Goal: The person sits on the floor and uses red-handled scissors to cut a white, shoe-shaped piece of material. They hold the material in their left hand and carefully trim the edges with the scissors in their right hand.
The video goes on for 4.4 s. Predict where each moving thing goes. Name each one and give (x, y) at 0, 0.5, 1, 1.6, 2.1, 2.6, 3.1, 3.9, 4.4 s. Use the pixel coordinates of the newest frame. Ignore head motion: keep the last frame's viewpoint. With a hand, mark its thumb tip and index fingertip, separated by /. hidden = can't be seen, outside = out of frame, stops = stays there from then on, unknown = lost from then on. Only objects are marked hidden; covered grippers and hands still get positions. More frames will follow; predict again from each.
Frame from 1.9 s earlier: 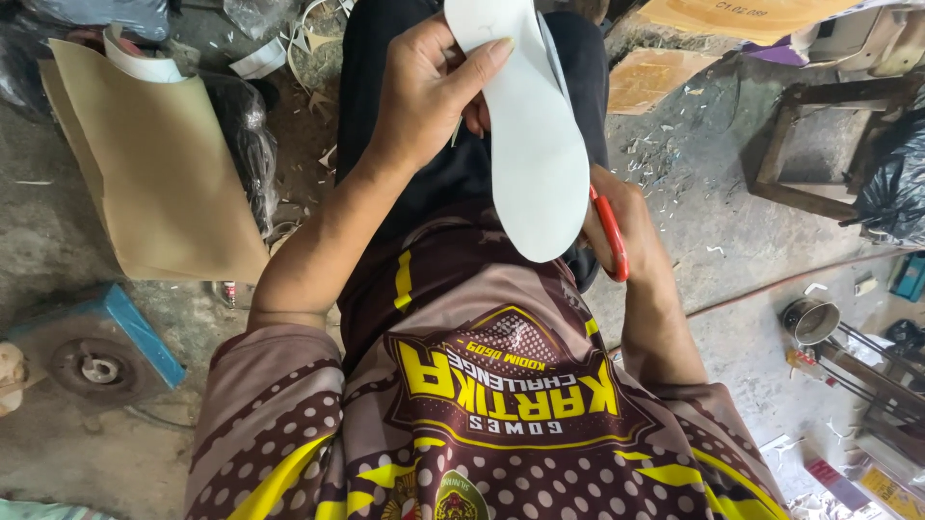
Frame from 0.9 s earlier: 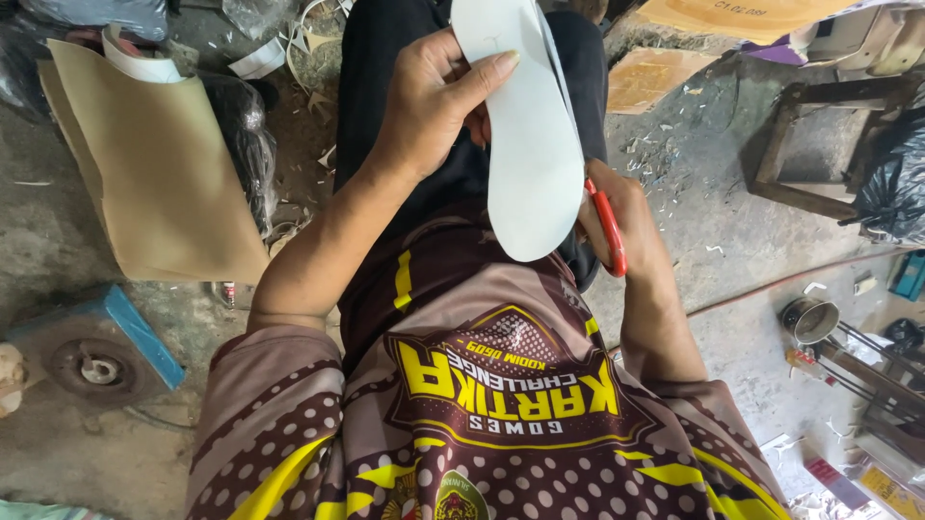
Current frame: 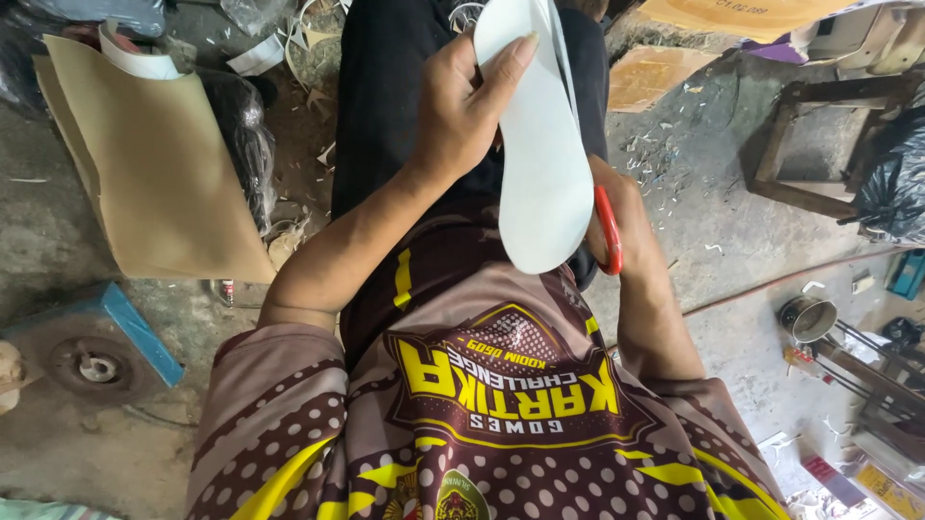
red-handled scissors: (598, 195) (583, 161) (585, 153) (597, 139) (596, 137) (594, 149) (593, 155) (589, 147) (582, 147)
white shoe-shaped insole: (538, 133) (530, 137) (522, 139) (521, 132) (513, 118) (486, 131) (463, 140) (460, 134) (461, 141)
left hand: (528, 52)/(528, 67) (535, 73)/(524, 97) (539, 73)/(496, 104) (562, 47)/(565, 13) (548, 52)/(566, 11) (536, 76)/(535, 74) (528, 89)/(489, 102) (520, 72)/(507, 96) (522, 72)/(520, 91)
right hand: (573, 189)/(582, 200) (574, 184)/(581, 208) (578, 180)/(581, 204) (591, 160)/(562, 166) (589, 167)/(564, 178) (590, 180)/(573, 190) (591, 187)/(580, 199) (587, 191)/(562, 187) (579, 186)/(559, 186)

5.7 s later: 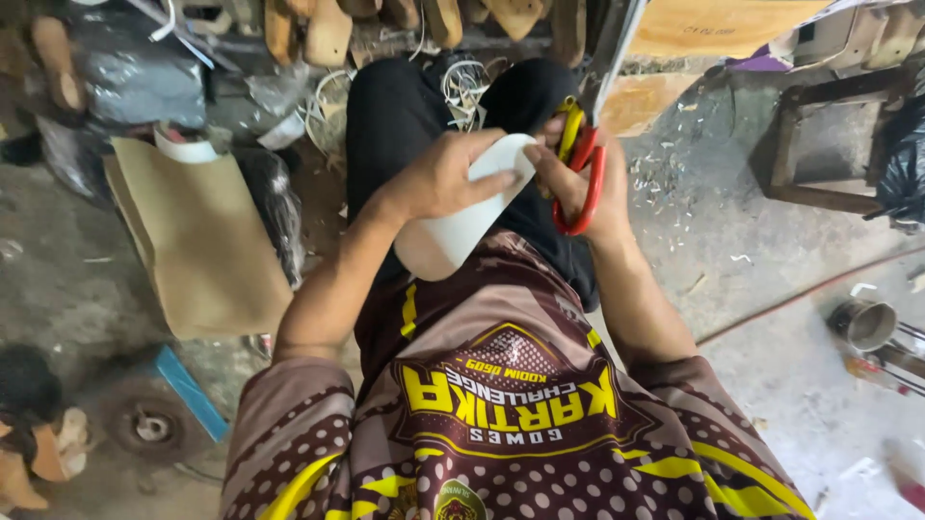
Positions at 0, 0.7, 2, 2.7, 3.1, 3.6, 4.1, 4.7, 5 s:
red-handled scissors: (590, 113) (627, 109) (597, 127) (592, 125) (592, 128) (592, 125) (593, 117) (569, 118) (537, 172)
white shoe-shaped insole: (470, 209) (474, 99) hidden hidden hidden hidden hidden hidden hidden
white sheet with traced insole outline: hidden outside outside outside outside outside outside (414, 42) (394, 33)
left hand: (522, 178)/(505, 172) (451, 103)/(448, 114) unknown
right hand: (532, 154)/(550, 132) (564, 116)/(581, 117) (567, 144)/(559, 161) (565, 140)/(555, 159) (565, 144)/(559, 167) (566, 140)/(558, 162) (551, 134)/(560, 140) (540, 144)/(540, 137) (533, 200)/(520, 206)

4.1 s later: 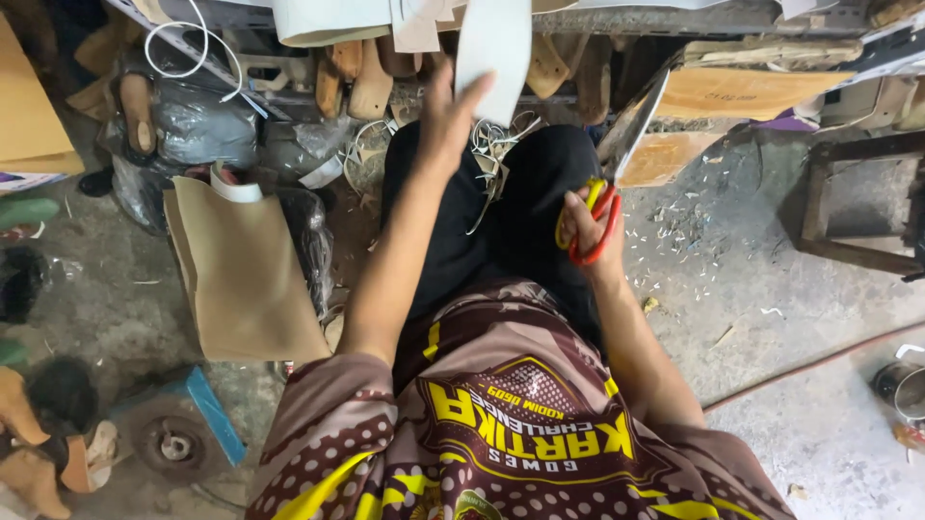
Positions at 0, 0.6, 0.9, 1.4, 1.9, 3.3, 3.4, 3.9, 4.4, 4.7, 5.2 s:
red-handled scissors: (610, 181) (587, 185) (554, 233) (551, 227) (554, 227) (562, 241) (560, 242) (564, 245) stops
white sheet with traced insole outline: (494, 43) (447, 119) (430, 110) (433, 141) (429, 146) (439, 146) (445, 148) (448, 153) (447, 152) (446, 155) (455, 164)
left hand: (489, 77)/(480, 59) (484, 159)/(483, 157) (477, 144)/(465, 113) (507, 172)/(511, 167) (506, 176)/(511, 167) (488, 198)/(491, 177) (489, 201)/(491, 173) (493, 206)/(497, 179) (444, 153)/(445, 136) (443, 153)/(448, 138) (462, 167)/(470, 159)
right hand: (570, 194)/(578, 200) (558, 208)/(559, 200) (549, 260)/(537, 261) (546, 251)/(530, 253) (555, 253)/(535, 261) (565, 269)/(552, 277) (564, 272)/(550, 276) (567, 274)/(555, 284) stops

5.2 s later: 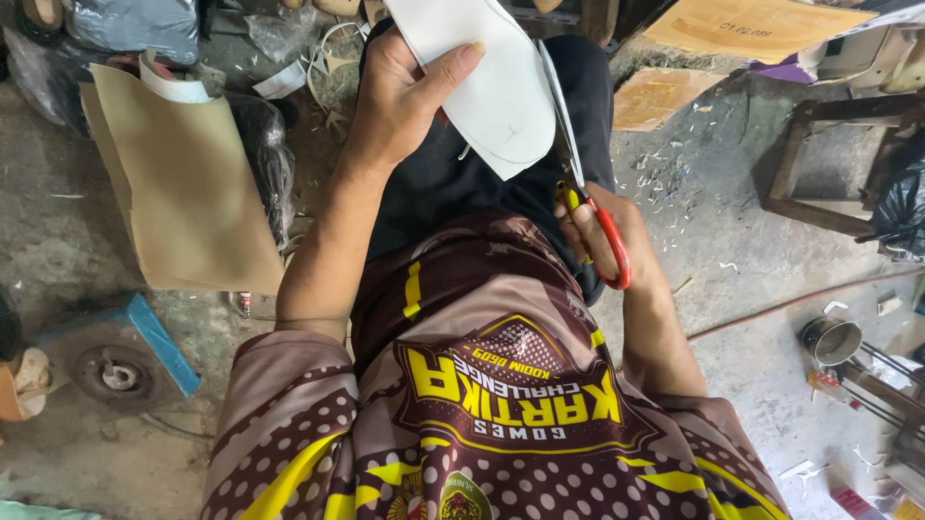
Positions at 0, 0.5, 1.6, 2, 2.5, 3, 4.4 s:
red-handled scissors: (577, 179) (579, 178) (573, 177) (574, 181) (564, 178) stops
white sheet with traced insole outline: (465, 51) (475, 64) (475, 62) (473, 64) (474, 62) (485, 54) (491, 70)
left hand: (476, 53)/(484, 47) (488, 72)/(496, 67) (485, 66)/(491, 56) (481, 67)/(489, 54) (478, 56)/(489, 50) (485, 44)/(480, 8) (495, 71)/(494, 30)
right hand: (580, 207)/(557, 218) (580, 208)/(560, 218) (575, 209)/(554, 217) (572, 209)/(561, 222) (567, 213)/(545, 216) (559, 207)/(536, 214) (557, 203)/(540, 217)

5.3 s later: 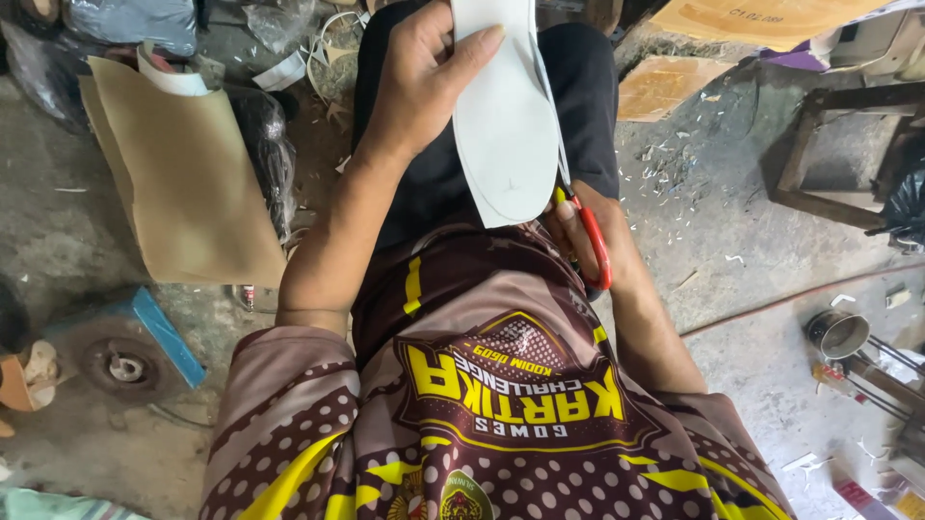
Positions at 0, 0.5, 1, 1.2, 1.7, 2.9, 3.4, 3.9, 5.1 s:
red-handled scissors: (565, 182) (587, 214) (590, 221) (588, 220) (596, 246) (581, 194) (588, 195) (582, 185) (579, 159)
white sheet with traced insole outline: (500, 84) (515, 102) (519, 103) (515, 101) (522, 124) (517, 123) (533, 147) (532, 139) (499, 132)
left hand: (496, 35)/(498, 38) (510, 58)/(515, 57) (512, 57)/(516, 64) (498, 26)/(463, 68) (511, 44)/(506, 63) (507, 50)/(513, 53) (529, 64)/(524, 76) (532, 65)/(510, 88) (529, 75)/(494, 94)
right hand: (557, 202)/(565, 233) (552, 200)/(566, 219) (550, 205)/(566, 223) (552, 208)/(568, 225) (548, 208)/(565, 222) (555, 204)/(575, 214) (559, 191)/(578, 210) (568, 185)/(577, 203) (582, 191)/(560, 201)

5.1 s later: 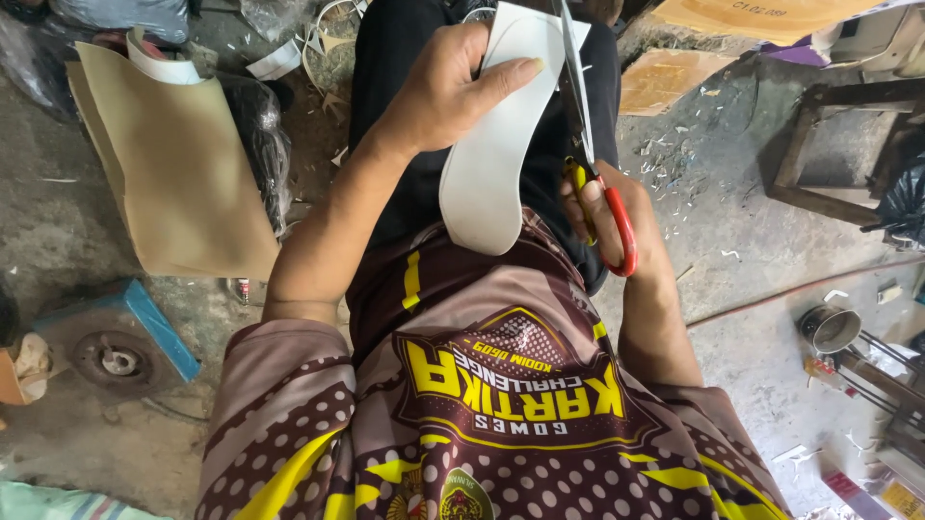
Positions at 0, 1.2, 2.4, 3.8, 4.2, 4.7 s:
white sheet with traced insole outline: (503, 124) (467, 79) (452, 72) (428, 56) (421, 45) (414, 34)
left hand: (535, 66)/(498, 85) (546, 62)/(556, 31) (533, 33)/(572, 61) (540, 63)/(539, 116) (530, 75)/(528, 116) (518, 86)/(510, 121)
right hand: (586, 185)/(563, 196) (584, 158)/(550, 175) (586, 166)/(558, 187) (599, 183)/(571, 190) (602, 186)/(571, 195) (596, 195)/(572, 207)

